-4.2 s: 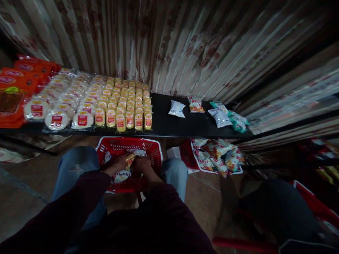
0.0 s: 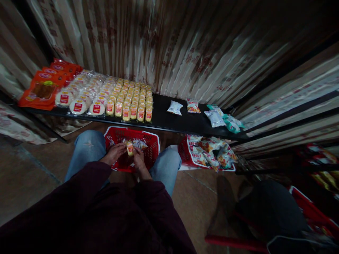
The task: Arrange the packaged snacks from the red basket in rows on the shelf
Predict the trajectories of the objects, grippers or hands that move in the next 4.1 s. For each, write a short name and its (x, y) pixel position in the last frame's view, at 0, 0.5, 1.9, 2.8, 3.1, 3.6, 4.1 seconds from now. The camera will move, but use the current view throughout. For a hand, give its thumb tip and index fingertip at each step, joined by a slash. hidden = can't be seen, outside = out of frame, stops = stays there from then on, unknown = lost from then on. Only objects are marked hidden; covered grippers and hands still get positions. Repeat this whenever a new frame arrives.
small yellow cake packet with red label: (130, 149) (130, 147) (131, 147) (137, 145) (143, 143) (159, 131) (165, 120)
left hand: (126, 147)/(125, 145) (128, 149)/(127, 146) (129, 152)/(129, 147) (136, 149)/(136, 147) (141, 145)/(141, 143) (157, 131)/(159, 129) (165, 118)/(166, 118)
right hand: (133, 150)/(132, 147) (132, 149)/(132, 147) (131, 149)/(131, 147) (141, 146)/(139, 144) (146, 143)/(147, 141) (164, 130)/(163, 128) (166, 120)/(168, 116)

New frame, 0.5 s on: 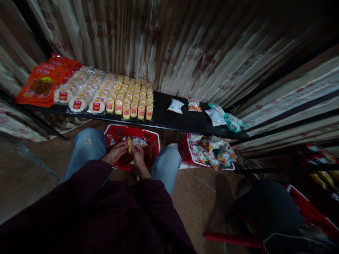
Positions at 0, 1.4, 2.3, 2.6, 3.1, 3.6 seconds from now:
small yellow cake packet with red label: (130, 145) (131, 145) (138, 143) (143, 142) (160, 129) (165, 119)
left hand: (128, 147)/(127, 144) (129, 150)/(129, 145) (137, 148)/(136, 145) (142, 143)/(141, 141) (158, 129)/(159, 128) (166, 117)/(166, 116)
right hand: (132, 147)/(132, 145) (131, 147)/(131, 145) (141, 144)/(140, 143) (146, 141)/(147, 139) (164, 128)/(164, 126) (167, 119)/(169, 114)

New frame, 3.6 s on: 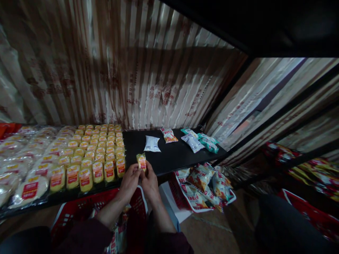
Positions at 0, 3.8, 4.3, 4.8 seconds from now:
small yellow cake packet with red label: (141, 163) (124, 130) stops

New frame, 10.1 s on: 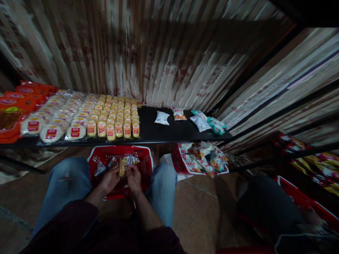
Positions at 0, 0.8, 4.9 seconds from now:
small yellow cake packet with red label: (122, 167) (129, 164) hidden

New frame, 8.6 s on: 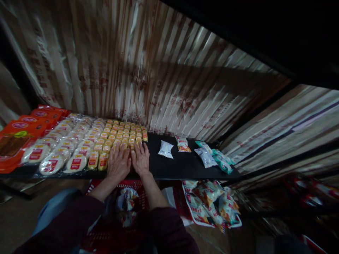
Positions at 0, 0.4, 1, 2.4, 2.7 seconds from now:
left hand: (129, 159)/(129, 150) (130, 154)/(129, 145) (127, 150)/(126, 143) (126, 144)/(125, 139) (125, 144)/(125, 138)
right hand: (134, 152)/(135, 145) (129, 143)/(132, 140) (129, 143)/(131, 139) (128, 136)/(128, 134) (127, 136)/(127, 135)

